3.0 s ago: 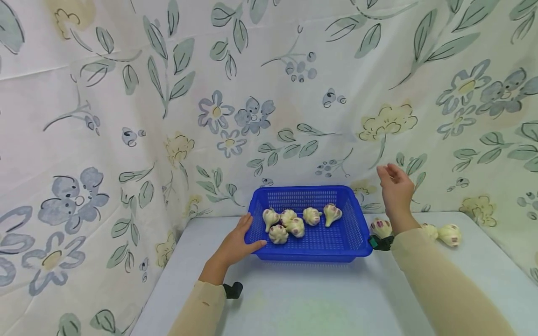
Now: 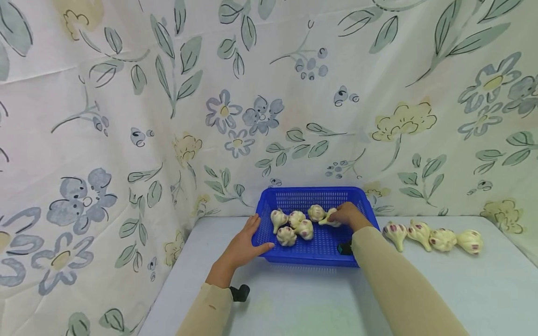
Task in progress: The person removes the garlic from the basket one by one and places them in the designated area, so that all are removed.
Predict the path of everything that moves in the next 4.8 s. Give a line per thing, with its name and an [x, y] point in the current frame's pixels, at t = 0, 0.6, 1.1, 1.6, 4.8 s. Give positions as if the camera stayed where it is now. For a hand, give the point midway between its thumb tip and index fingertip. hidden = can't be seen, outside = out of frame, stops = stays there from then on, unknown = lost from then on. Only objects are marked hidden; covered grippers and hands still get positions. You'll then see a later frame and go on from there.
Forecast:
white garlic bulb: [332, 217] [328, 210] [326, 201] [337, 190] [501, 256]
right hand: [335, 218] [328, 209] [327, 198] [338, 186] [503, 251]

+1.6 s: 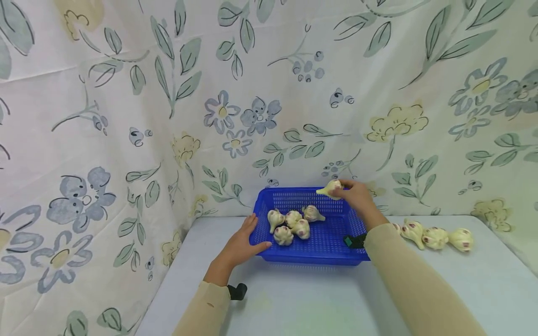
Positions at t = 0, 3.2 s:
white garlic bulb: [333, 189] [490, 252]
right hand: [334, 186] [492, 248]

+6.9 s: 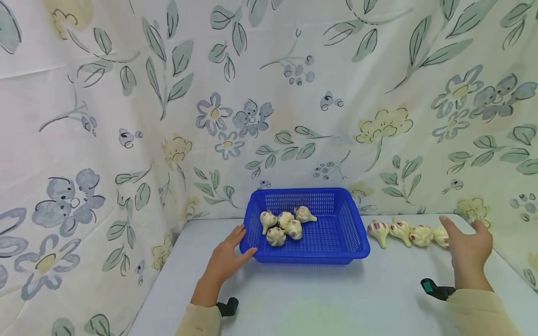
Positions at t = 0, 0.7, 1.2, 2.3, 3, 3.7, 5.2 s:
white garlic bulb: [303, 215] [303, 215] [303, 215] [303, 214] [302, 213] [301, 212] [338, 191]
right hand: [464, 220] [363, 184] [314, 182] [304, 204] [300, 213] [300, 212] [338, 188]

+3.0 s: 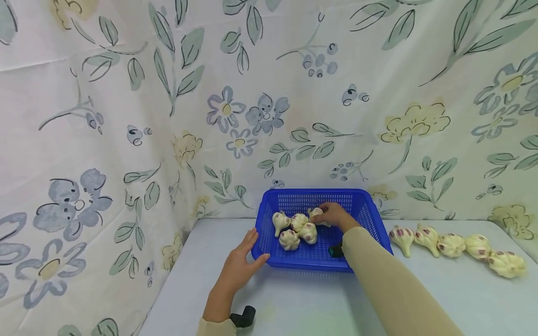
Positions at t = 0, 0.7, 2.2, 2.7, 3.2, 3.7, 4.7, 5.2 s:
white garlic bulb: [318, 216] [317, 215] [360, 196] [410, 220] [409, 244] [407, 251] [402, 254] [405, 255]
right hand: [315, 216] [315, 214] [360, 192] [413, 215] [412, 240] [409, 245] [402, 250] [404, 249]

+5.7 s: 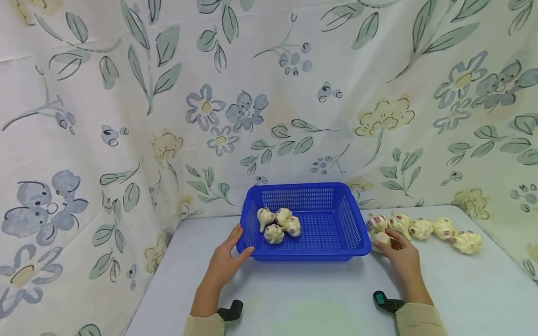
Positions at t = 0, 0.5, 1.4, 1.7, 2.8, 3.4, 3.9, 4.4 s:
right hand: [382, 234] [382, 234] [371, 213] [348, 211] [289, 220] [288, 233] [288, 235] [284, 231]

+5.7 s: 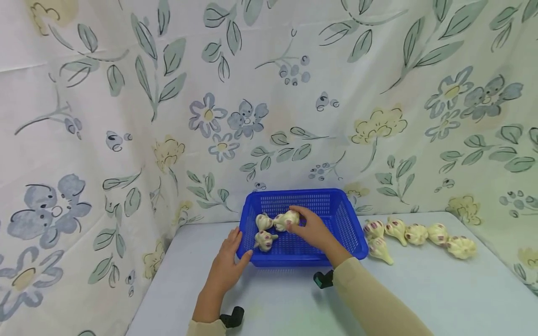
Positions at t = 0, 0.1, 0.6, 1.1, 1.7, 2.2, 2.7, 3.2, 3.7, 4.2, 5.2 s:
white garlic bulb: [290, 219] [292, 219] [303, 214] [332, 210] [390, 219] [406, 239] [404, 249] stops
right hand: [287, 217] [288, 217] [299, 213] [333, 207] [394, 216] [411, 237] [408, 242] stops

